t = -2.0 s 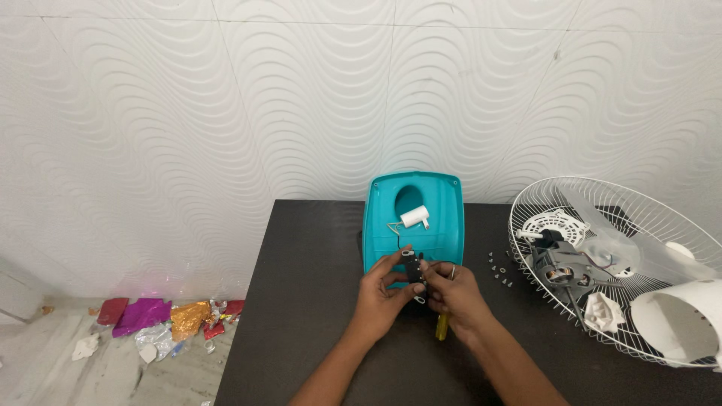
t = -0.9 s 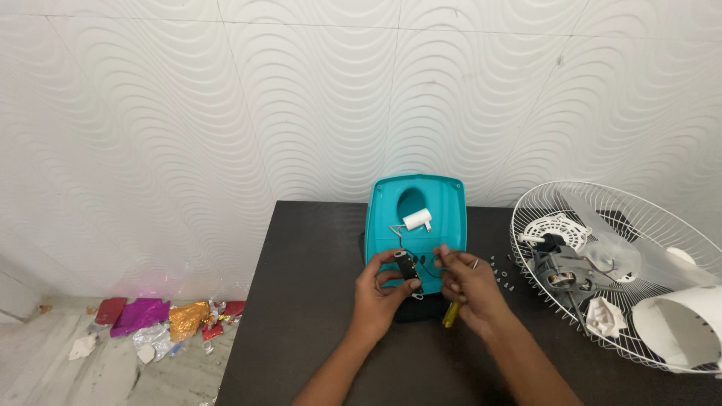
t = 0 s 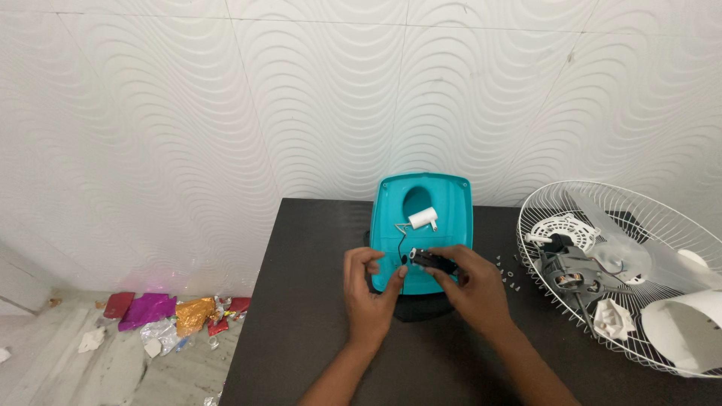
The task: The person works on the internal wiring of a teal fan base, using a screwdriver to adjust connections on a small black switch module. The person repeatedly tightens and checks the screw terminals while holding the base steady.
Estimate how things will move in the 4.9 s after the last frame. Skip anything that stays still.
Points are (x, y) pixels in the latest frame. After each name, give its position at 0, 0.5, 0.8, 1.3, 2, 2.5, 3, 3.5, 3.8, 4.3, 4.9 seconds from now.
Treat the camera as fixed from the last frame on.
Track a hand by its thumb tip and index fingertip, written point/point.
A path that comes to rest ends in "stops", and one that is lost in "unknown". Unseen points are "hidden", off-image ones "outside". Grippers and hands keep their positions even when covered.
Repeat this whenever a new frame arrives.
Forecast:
black switch module: (432, 262) (425, 268) (418, 265) (416, 264) (414, 265) (418, 262) stops
left hand: (406, 268)/(383, 254) (390, 268)/(372, 234) (383, 256)/(381, 243) (383, 258)/(385, 246) (389, 264)/(369, 231) (398, 274)/(364, 225) (406, 271)/(405, 256) (400, 272)/(401, 259) (401, 276)/(399, 259) stops
right hand: (430, 273)/(432, 250) (429, 279)/(425, 258) (423, 276)/(419, 256) (419, 273)/(414, 255) (415, 273)/(413, 255) (418, 271)/(416, 252) (419, 272)/(417, 252) (419, 272)/(418, 254) (431, 270)/(435, 242) (434, 268)/(437, 250) (433, 267)/(431, 245)

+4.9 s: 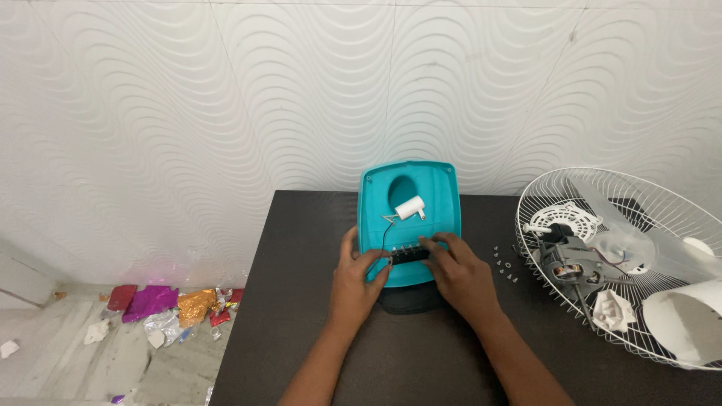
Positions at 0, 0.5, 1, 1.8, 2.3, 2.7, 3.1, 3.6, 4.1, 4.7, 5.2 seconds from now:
left hand: (391, 267)/(387, 253) (398, 280)/(388, 255) (395, 265)/(389, 256) (400, 266)/(391, 264) (396, 262)/(388, 263) (393, 263)/(389, 264) (389, 263)/(386, 263) (401, 270)/(385, 239) (399, 271)/(388, 246) stops
right hand: (425, 263)/(423, 240) (412, 265)/(409, 246) (410, 263)/(408, 245) (413, 264)/(413, 247) (411, 262)/(411, 246) (412, 262)/(409, 247) (413, 263)/(409, 246) (412, 263)/(407, 244) (412, 264)/(407, 248) (409, 264)/(404, 247) (406, 263)/(400, 245)

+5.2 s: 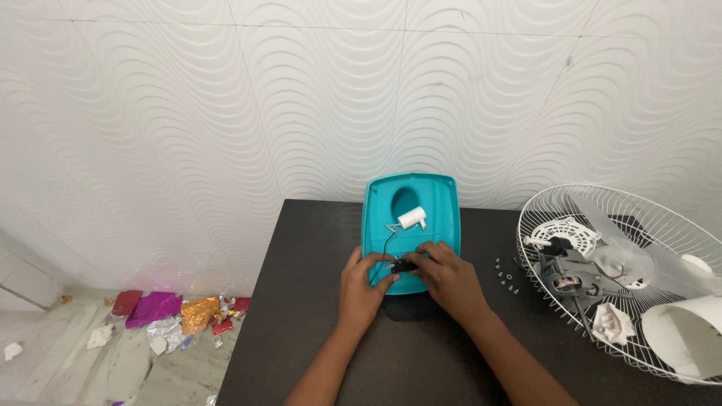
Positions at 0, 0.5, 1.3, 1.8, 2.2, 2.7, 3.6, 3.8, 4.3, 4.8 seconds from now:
teal fan base: (411, 232) (406, 230) (413, 235) (417, 237) (417, 241) (416, 241) (413, 237) (412, 237) (415, 234) (426, 241)
left hand: (399, 276)/(391, 258) (398, 275)/(385, 256) (396, 276)/(387, 266) (397, 276)/(385, 264) (396, 280)/(385, 272) (397, 282)/(389, 269) (390, 275)/(387, 265) (388, 274)/(385, 265) (391, 272)/(390, 261) (381, 226)/(376, 187)
right hand: (411, 271)/(406, 254) (435, 279)/(440, 252) (435, 276)/(441, 262) (435, 276)/(440, 265) (436, 279)/(442, 268) (417, 289)/(418, 261) (405, 276)/(405, 259) (405, 276)/(403, 258) (408, 273)/(405, 255) (402, 271)/(396, 240)

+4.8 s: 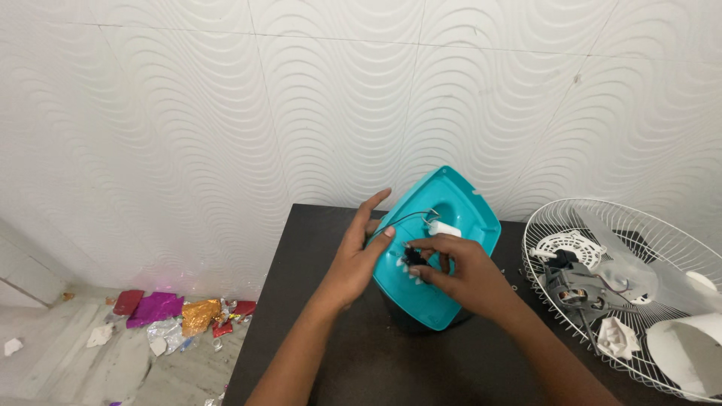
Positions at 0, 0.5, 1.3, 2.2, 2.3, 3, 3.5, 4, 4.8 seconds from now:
teal fan base: (437, 247) (433, 247) (430, 257) (430, 257) (432, 258) (427, 258) (421, 252) (414, 252) (411, 247)
black switch module: (415, 258) (411, 267) (411, 284) (414, 285) (416, 288) (410, 289) (407, 284) (402, 284) (403, 279)
left hand: (393, 230)/(389, 193) (388, 229)/(385, 207) (399, 275)/(391, 258) (405, 274)/(390, 249) (408, 276)/(390, 251) (399, 276)/(381, 256) (398, 278)/(386, 259) (399, 285)/(386, 262) (400, 282)/(379, 265)
right hand: (411, 275)/(406, 245) (403, 283)/(403, 254) (402, 305)/(404, 263) (415, 303)/(428, 296) (412, 304)/(430, 298) (414, 303)/(431, 303) (417, 299)/(432, 296) (423, 297)/(428, 291) (529, 302)/(532, 299)

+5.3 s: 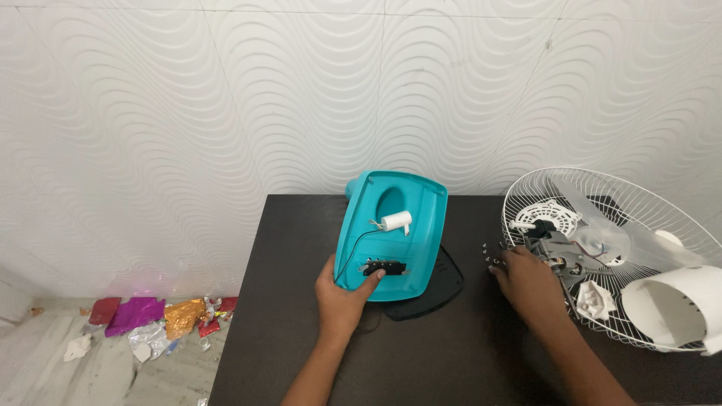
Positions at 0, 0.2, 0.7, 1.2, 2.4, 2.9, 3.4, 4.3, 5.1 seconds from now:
small metal screw: hidden hidden hidden hidden hidden hidden (420, 282) (417, 273) (409, 271)
right hand: (495, 271)/(504, 264) (490, 271)/(500, 266) (495, 269)/(501, 259) (505, 278)/(513, 274) (409, 290)/(409, 272) (411, 291)/(410, 267) (419, 281)/(423, 278) (418, 277)/(416, 270) (413, 274)/(416, 272)

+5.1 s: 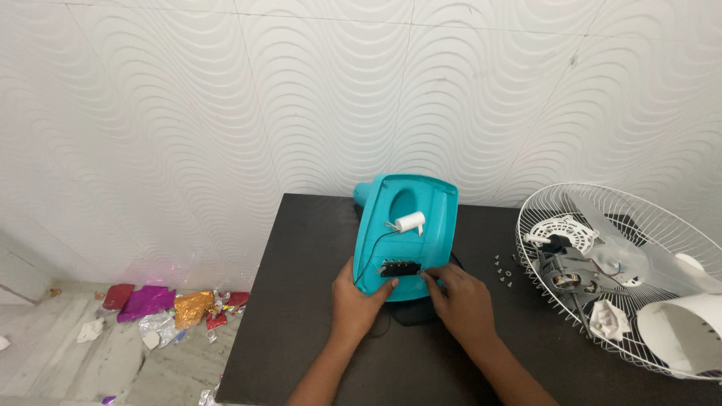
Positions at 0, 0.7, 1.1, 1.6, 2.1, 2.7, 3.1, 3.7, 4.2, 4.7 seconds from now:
yellow screwdriver: hidden hidden (470, 282) (470, 294) (461, 286) (458, 290) (456, 288) (448, 283) (451, 280) (452, 279)
left hand: (396, 278)/(380, 254) (393, 274)/(379, 259) (382, 269)/(376, 260) (382, 273)/(378, 259) (393, 275)/(381, 259) stops
right hand: (426, 276)/(429, 274) (423, 274)/(428, 270) (459, 281)/(467, 264) (471, 284)/(465, 269) (458, 299)/(455, 273) (449, 292)/(448, 279) (446, 288)/(445, 278) (444, 287)/(449, 276) (443, 287)/(454, 279) (448, 290)/(457, 275)

